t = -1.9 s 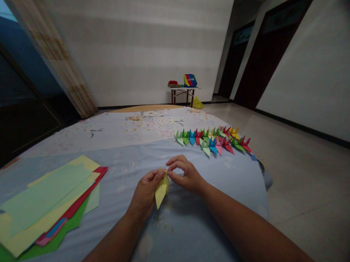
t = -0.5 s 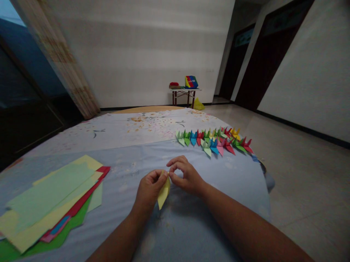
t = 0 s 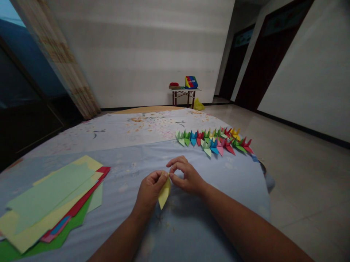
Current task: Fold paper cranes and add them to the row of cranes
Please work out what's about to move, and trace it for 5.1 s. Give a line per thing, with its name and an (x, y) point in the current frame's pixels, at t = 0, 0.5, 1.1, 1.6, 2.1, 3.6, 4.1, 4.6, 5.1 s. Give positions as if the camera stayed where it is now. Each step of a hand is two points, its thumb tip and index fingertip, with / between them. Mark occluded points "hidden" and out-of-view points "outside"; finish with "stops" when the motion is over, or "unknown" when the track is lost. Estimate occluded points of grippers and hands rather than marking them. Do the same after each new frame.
pale yellow paper crane: (165, 191) (166, 190) (166, 191) (166, 192) (164, 192) (165, 189) (165, 191) (166, 188) (166, 180)
left hand: (169, 174)/(168, 179) (169, 172)/(170, 176) (169, 173)/(171, 175) (171, 174)/(171, 177) (169, 173)/(167, 178) (169, 172)/(169, 177) (170, 173)/(170, 176) (167, 171)/(171, 171) (168, 174)/(170, 172)
right hand: (171, 176)/(172, 176) (171, 173)/(172, 173) (171, 174)/(171, 173) (171, 173)/(172, 174) (171, 173)/(172, 174) (173, 173)/(173, 173) (170, 171)/(172, 175) (168, 173)/(169, 175) (173, 164)/(171, 166)

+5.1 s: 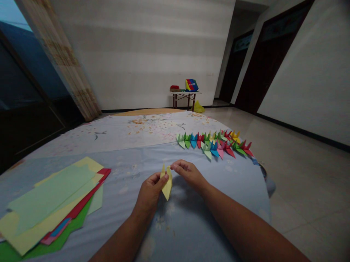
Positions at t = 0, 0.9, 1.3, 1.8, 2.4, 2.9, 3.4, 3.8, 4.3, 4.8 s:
pale yellow paper crane: (167, 183) (168, 177) (167, 176) (161, 177) (166, 175) (169, 176) (169, 174) (170, 174) stops
left hand: (169, 176)/(170, 174) (171, 178)/(172, 177) (166, 174)/(162, 177) (160, 174)/(156, 172) (163, 175)/(162, 171) (167, 176)/(164, 171) (167, 176)/(163, 170) (168, 175)/(164, 172) (172, 179)/(173, 185) (171, 177)/(172, 183)
right hand: (173, 166)/(171, 169) (170, 170)/(172, 174) (170, 170)/(171, 172) (169, 176)/(163, 174) (169, 168)/(169, 162) (170, 173)/(169, 164) (172, 168)/(173, 159) (172, 169)/(172, 170) (173, 164)/(174, 169) (174, 162)/(174, 166)

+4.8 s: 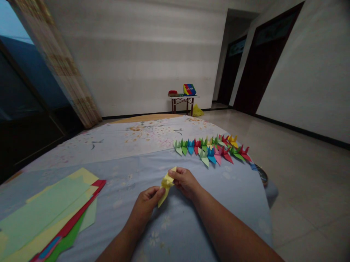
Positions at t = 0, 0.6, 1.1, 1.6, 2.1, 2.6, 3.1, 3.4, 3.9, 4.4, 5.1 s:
pale yellow paper crane: (167, 183) (165, 184) (167, 183) (169, 184) (173, 178) (167, 178) (169, 177) (169, 177) (169, 177) (169, 178) (164, 176)
left hand: (166, 189)/(167, 194) (163, 187)/(166, 192) (165, 189)/(167, 194) (169, 188)/(170, 195) (174, 183)/(173, 190) (167, 181)/(170, 185) (170, 184)/(172, 188) (170, 185)/(170, 191) (169, 185)/(169, 189) (170, 185)/(171, 189) (165, 180)/(166, 182)
right hand: (169, 172)/(170, 175) (164, 173)/(169, 181) (166, 172)/(170, 178) (162, 177)/(168, 182) (169, 167)/(173, 175) (166, 170)/(170, 178) (166, 171)/(172, 176) (167, 170)/(172, 176) (166, 172)/(172, 177) (169, 171)/(174, 176) (171, 162)/(168, 171)

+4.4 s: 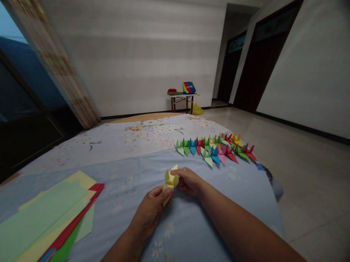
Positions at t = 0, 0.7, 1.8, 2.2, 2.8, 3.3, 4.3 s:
pale yellow paper crane: (171, 181) (166, 178) (173, 175) (174, 174) (198, 157) stops
left hand: (173, 189)/(174, 194) (167, 183)/(169, 186) (157, 180)/(159, 177) (160, 181)/(161, 178) (160, 182)/(162, 179) (161, 182)/(162, 179) (160, 184)/(160, 181)
right hand: (171, 173)/(176, 178) (174, 163)/(170, 173) (175, 170)/(173, 166) (178, 167)/(176, 167) (202, 152)/(199, 152) (202, 153)/(200, 152) (211, 158)/(208, 157)

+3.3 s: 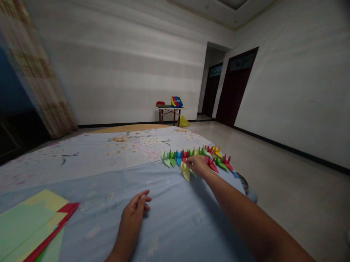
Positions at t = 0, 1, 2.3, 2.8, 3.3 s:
left hand: (148, 195)/(149, 192) (146, 198)/(146, 195) (154, 201)/(157, 196) (156, 202)/(158, 197) (163, 208)/(162, 202)
right hand: (188, 165)/(186, 164) (196, 169)/(193, 168) (197, 185)/(196, 185) (197, 185)/(197, 186) (191, 187)/(188, 187)

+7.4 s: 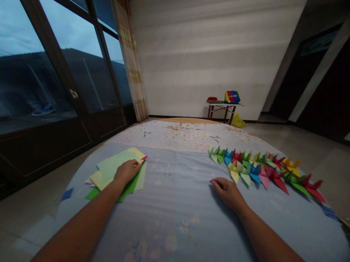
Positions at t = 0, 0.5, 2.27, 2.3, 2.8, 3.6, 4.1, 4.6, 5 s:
light purple paper sheet: hidden hidden (130, 186) (130, 186) (130, 186) (130, 186) (130, 186) (139, 193) (143, 192)
left hand: (141, 164)/(139, 166) (140, 179)/(136, 179) (130, 173)/(131, 174) (131, 174)/(133, 173) (138, 185)/(135, 182) (131, 175)/(126, 181) (136, 169)/(133, 174) (142, 181)/(142, 180) (133, 192)/(140, 168)
right hand: (213, 182)/(210, 185) (213, 183)/(210, 184) (213, 182)/(210, 184) (213, 182)/(210, 184) (213, 182)/(210, 185) (213, 183)/(210, 185) (213, 183)/(210, 185) (185, 184)/(182, 181) (137, 210)/(135, 197)

